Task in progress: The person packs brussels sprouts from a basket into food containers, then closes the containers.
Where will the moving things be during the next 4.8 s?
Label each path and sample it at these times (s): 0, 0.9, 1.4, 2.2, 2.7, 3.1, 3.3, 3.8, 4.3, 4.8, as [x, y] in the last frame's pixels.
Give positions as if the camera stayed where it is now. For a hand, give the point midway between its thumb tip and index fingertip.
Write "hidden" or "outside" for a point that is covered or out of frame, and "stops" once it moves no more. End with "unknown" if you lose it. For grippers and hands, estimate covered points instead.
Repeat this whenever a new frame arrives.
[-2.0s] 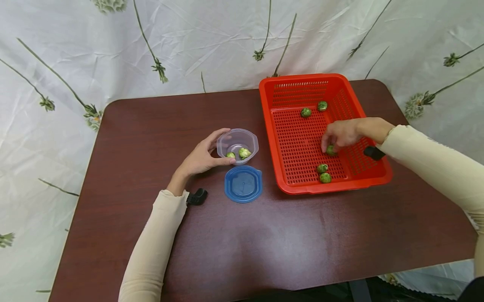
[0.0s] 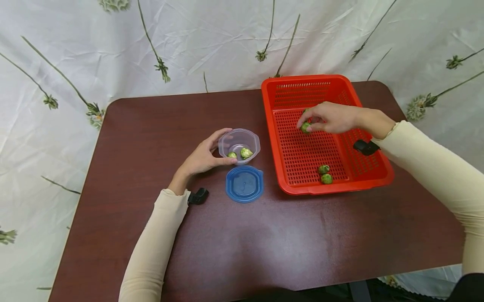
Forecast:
green brussels sprout: [306, 128] [296, 121] [290, 121] [278, 123] [265, 128] [256, 131] [251, 135] [247, 140] [247, 146] [241, 156]
right hand: [293, 130] [285, 125] [279, 124] [265, 127] [252, 133] [243, 136] [239, 139] [236, 144] [236, 145] [238, 140]

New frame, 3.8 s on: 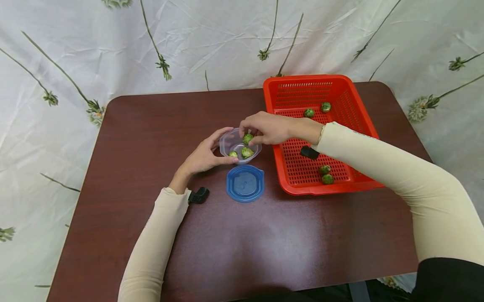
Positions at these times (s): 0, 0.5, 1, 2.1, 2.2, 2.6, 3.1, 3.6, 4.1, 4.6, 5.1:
green brussels sprout: [248, 139] [249, 145] [242, 155] stops
right hand: [237, 143] [238, 144] [239, 139] [284, 145] [286, 148] [301, 153] [311, 165] [316, 169] [314, 171] [313, 168] [309, 166]

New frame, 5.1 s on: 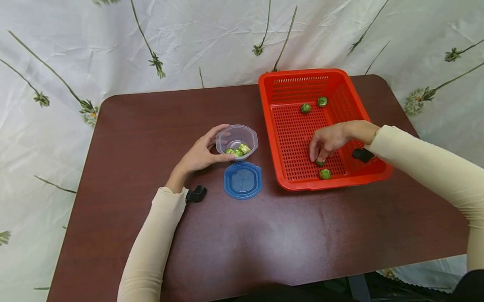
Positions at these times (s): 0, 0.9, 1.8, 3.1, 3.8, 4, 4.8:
green brussels sprout: [320, 161] [310, 146] [298, 123] [275, 116] [259, 121] [257, 124] [245, 133]
right hand: [306, 162] [297, 146] [286, 127] [262, 121] [247, 126] [244, 128] [234, 138]

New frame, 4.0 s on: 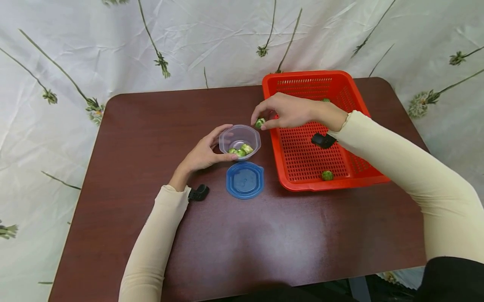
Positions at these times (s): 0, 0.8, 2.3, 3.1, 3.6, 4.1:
green brussels sprout: [260, 124] [249, 133] [247, 138] [247, 147] stops
right hand: [248, 128] [237, 137] [235, 142] [235, 140] [239, 125] [259, 107]

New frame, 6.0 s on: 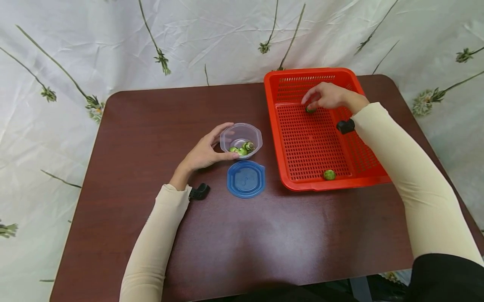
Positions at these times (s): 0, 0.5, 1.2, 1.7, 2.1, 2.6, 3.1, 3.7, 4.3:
green brussels sprout: [311, 108] [310, 109] [311, 108] [311, 107] [310, 107] [306, 108] [300, 108] [295, 107] [287, 105]
right hand: [296, 106] [298, 108] [298, 109] [299, 109] [298, 109] [295, 110] [289, 110] [283, 108] [277, 106]

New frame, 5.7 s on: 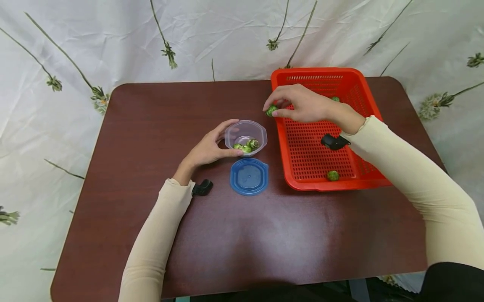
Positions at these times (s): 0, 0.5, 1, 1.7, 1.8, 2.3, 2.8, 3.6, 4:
green brussels sprout: [271, 111] [265, 117] [259, 123] [252, 128] [251, 128] [251, 130] [251, 130] [239, 138] [239, 138]
right hand: [260, 114] [254, 120] [247, 126] [240, 132] [239, 132] [239, 133] [239, 135] [240, 133] [241, 126]

